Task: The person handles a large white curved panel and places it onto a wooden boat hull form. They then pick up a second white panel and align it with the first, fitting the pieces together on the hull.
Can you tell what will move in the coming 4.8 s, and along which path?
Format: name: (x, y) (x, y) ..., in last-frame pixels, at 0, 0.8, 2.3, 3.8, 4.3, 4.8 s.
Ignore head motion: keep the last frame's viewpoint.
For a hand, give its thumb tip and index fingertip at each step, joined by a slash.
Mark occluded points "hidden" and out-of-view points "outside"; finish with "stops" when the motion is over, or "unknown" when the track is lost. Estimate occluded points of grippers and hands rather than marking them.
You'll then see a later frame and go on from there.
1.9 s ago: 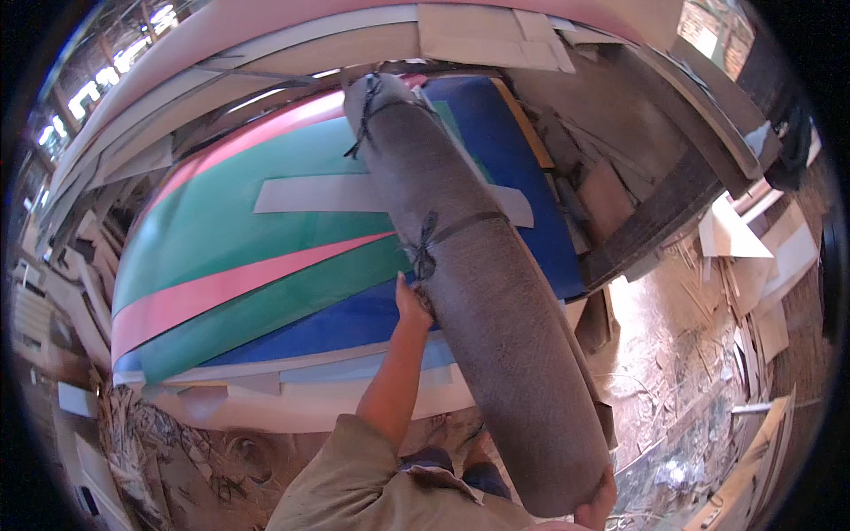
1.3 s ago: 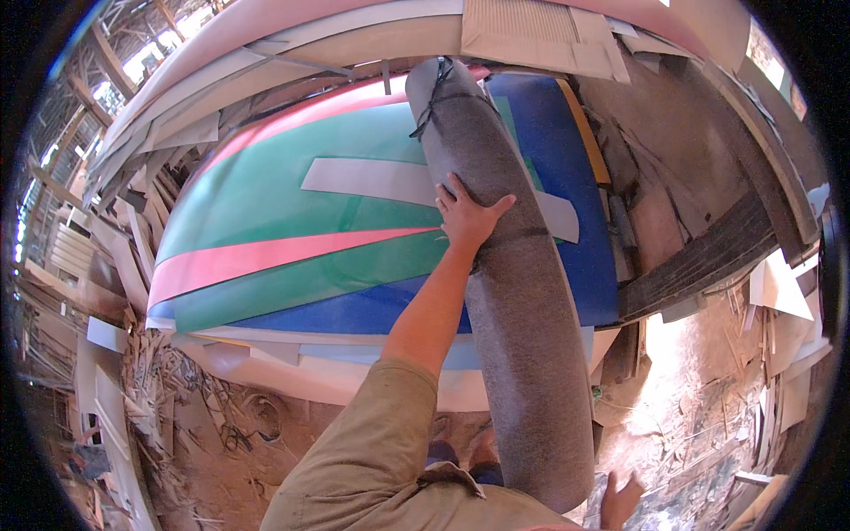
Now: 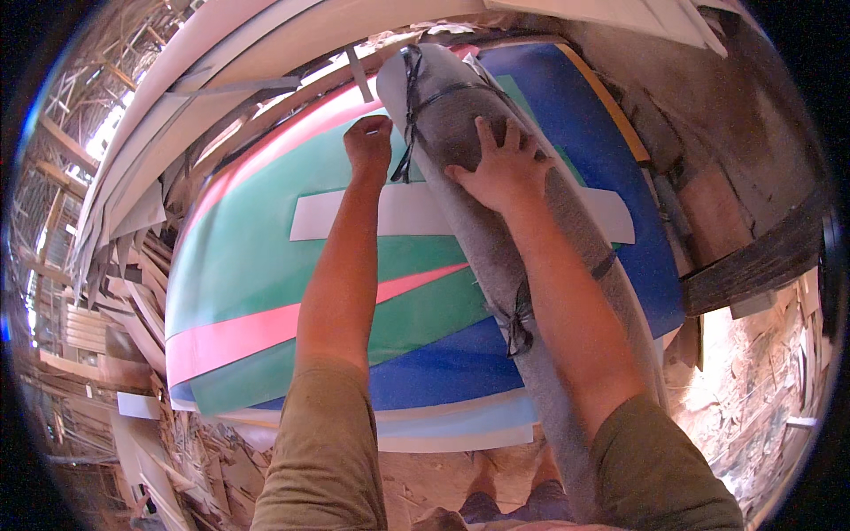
black tie strap: (413, 106) (420, 103) (422, 106) (419, 116) (413, 116) (434, 131)
left hand: (388, 121)/(387, 122) (403, 123)/(395, 119) (405, 122)/(392, 119) (406, 109)/(392, 108) (396, 103)/(387, 115) (418, 146)/(410, 170)

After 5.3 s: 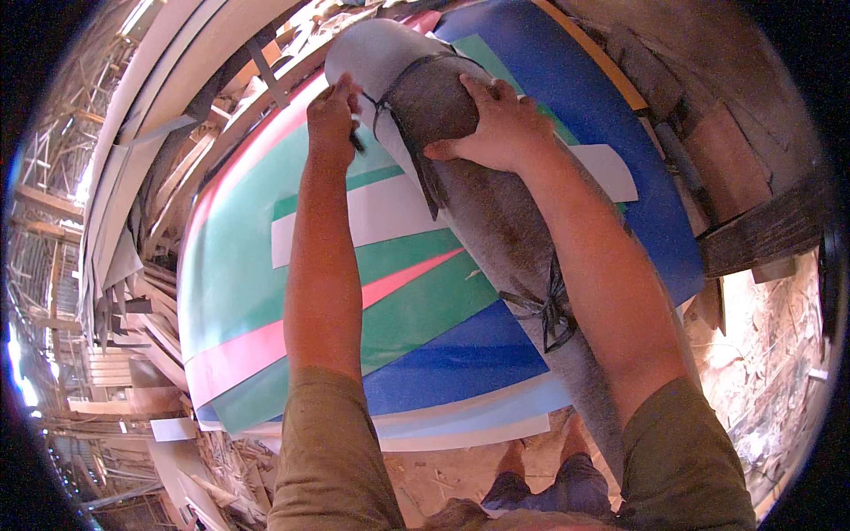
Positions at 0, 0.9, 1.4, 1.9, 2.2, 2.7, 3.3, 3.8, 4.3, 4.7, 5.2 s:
rolled grey-brown laminate sheet with white underside: (538, 239) (541, 242) (545, 237) (565, 254) (565, 251) (564, 247) (581, 277) (563, 277) (566, 259) (575, 196) (596, 197)
black tie strap: (380, 104) (379, 100) (368, 120) (421, 310) (447, 423) hidden hidden hidden hidden hidden hidden
left hand: (342, 78)/(359, 89) (363, 114)/(362, 115) (342, 179)/(357, 195) (374, 412)/(385, 428) (407, 514)/(407, 520) (511, 427)/(471, 398) (602, 361)/(537, 347) (521, 378)/(541, 347) (521, 335)/(549, 303) (543, 179)/(507, 183) (623, 190)/(518, 173)
right hand: (439, 153)/(479, 74) (439, 152)/(476, 72) (447, 145)/(484, 68) (458, 128)/(491, 67) unknown

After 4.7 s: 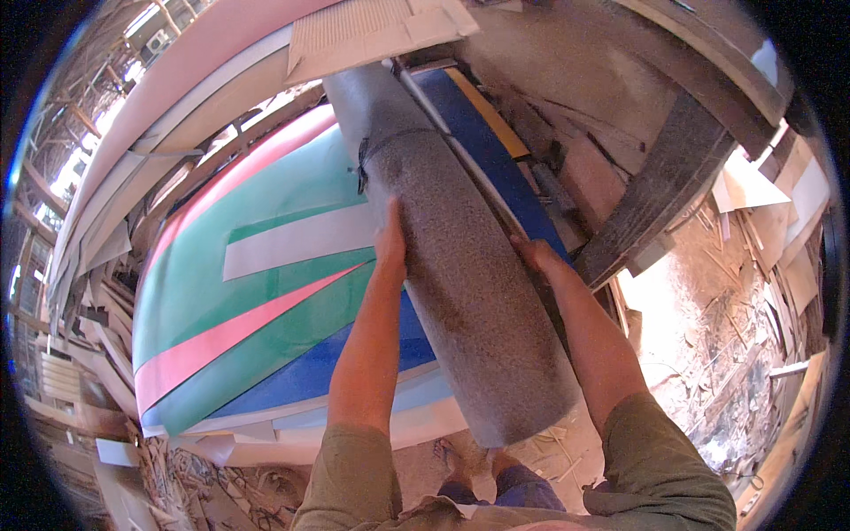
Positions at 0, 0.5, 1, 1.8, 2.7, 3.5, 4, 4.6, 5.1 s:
rolled grey-brown laminate sheet with white underside: (445, 226) (457, 223) (449, 216) (442, 202) (445, 200) (465, 219) (459, 214) stops
black tie strap: (365, 157) (365, 157) (377, 153) (386, 152) (376, 140) (376, 157) (401, 153) (403, 156) (407, 150)
left hand: (406, 209)/(395, 219) (465, 211)/(390, 207) (478, 206)/(408, 195) (488, 200)/(413, 190) (492, 203)/(415, 189) (488, 209)/(420, 196) (486, 206)/(411, 191) (493, 204)/(430, 203) (490, 205)/(410, 193)
right hand: (511, 235)/(525, 251) (520, 206)/(532, 196) (391, 145)/(384, 144) (393, 145)/(385, 138) (381, 107)/(390, 115) (359, 143)/(372, 154) (412, 129)/(410, 126) (405, 145)/(394, 138) (411, 136)/(403, 130)

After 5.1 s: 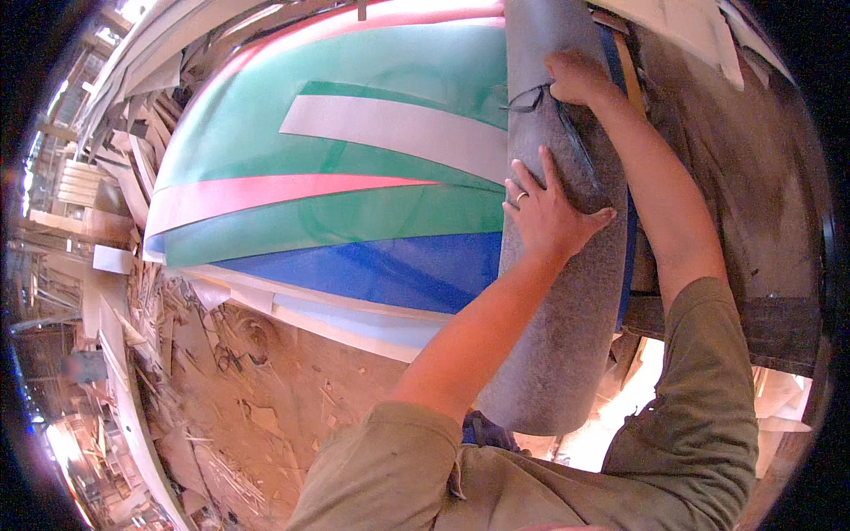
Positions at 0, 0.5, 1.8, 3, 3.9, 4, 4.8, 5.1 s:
rolled grey-brown laminate sheet with white underside: (568, 199) (567, 197) (574, 201) (535, 228) (435, 226) (440, 214) (405, 247) (365, 313)
black tie strap: (547, 93) (543, 91) hidden (436, 206) hidden hidden hidden hidden
left hand: (606, 215)/(536, 149) (610, 215)/(541, 149) (597, 211)/(525, 148) (506, 243)/(458, 200) (411, 313)/(384, 266) (411, 310)/(386, 264) (348, 313)/(361, 284) (365, 435)/(328, 352)
right hand: (561, 83)/(556, 72) (560, 80)/(554, 70) (475, 178)/(484, 144) (532, 267)/(600, 217) (416, 273)/(422, 206) (437, 267)/(457, 194) (459, 316)/(498, 249) (414, 328)/(469, 255)

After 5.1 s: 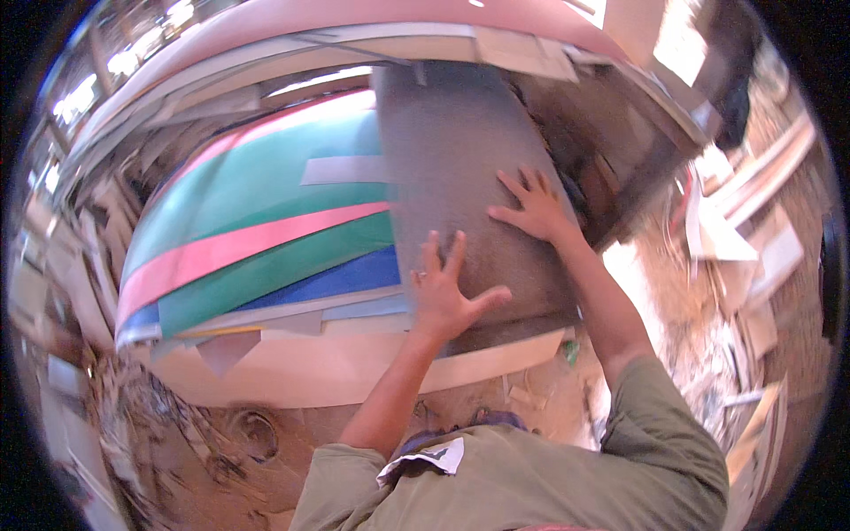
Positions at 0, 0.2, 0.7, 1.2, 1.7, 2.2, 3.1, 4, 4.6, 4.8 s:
rolled grey-brown laminate sheet with white underside: (471, 206) (486, 213) (503, 225) (505, 221) (506, 255) (445, 270) (474, 241) (418, 298) (324, 296) (315, 304)
left hand: (500, 290)/(457, 234) (511, 286)/(478, 235) (492, 280)/(469, 230) (482, 268)/(454, 221) (379, 284)/(369, 242) (366, 363)/(340, 283) (396, 329)/(402, 288) (248, 348)/(241, 328) (240, 455)/(148, 424) (309, 492)/(266, 479)
right hand: (493, 217)/(504, 174) (510, 223)/(518, 185) (574, 325)/(572, 301) (574, 312)/(576, 313) (631, 301)/(630, 276) (612, 313)/(609, 279) (527, 377)/(524, 374) (676, 415)/(681, 412) (653, 505)/(663, 487) (638, 512)/(648, 497)

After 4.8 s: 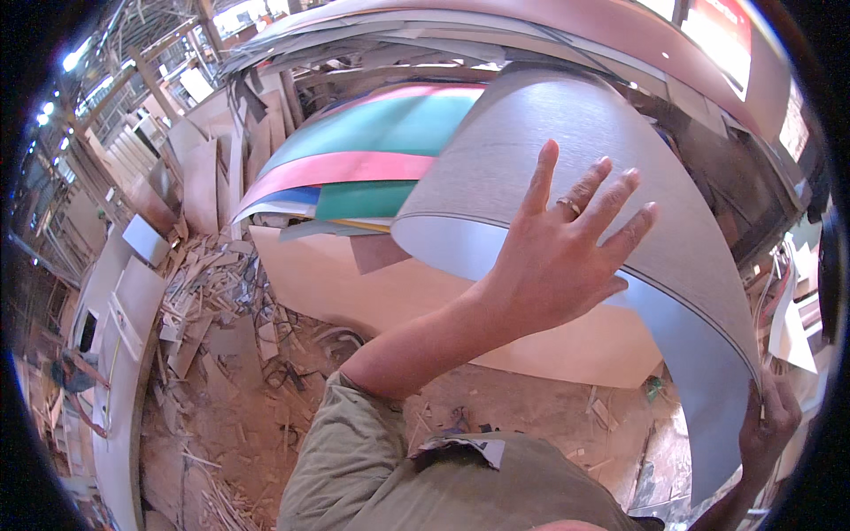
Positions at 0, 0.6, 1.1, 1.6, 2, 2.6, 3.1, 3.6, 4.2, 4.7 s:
rolled grey-brown laminate sheet with white underside: (598, 186) (626, 250) (611, 283) (597, 302) (504, 283) (466, 241) (455, 240) (396, 272) (369, 225) (339, 199)
left hand: (614, 274)/(641, 213) (587, 250)/(616, 229) (515, 261)/(539, 233) (407, 279)/(417, 244) (331, 258)/(335, 229) (312, 233)/(313, 209) (321, 249)/(326, 226) (275, 275)/(273, 246) (268, 255)/(263, 236) (254, 266)/(253, 244)
right hand: (763, 384)/(769, 367) (724, 365)/(712, 358) (669, 380)/(655, 376) (739, 366)/(726, 354) (739, 343)/(723, 334) (673, 266)/(655, 266) (651, 288)/(645, 288) (691, 287)/(668, 285) (540, 206)/(538, 220) (443, 197)/(442, 198)

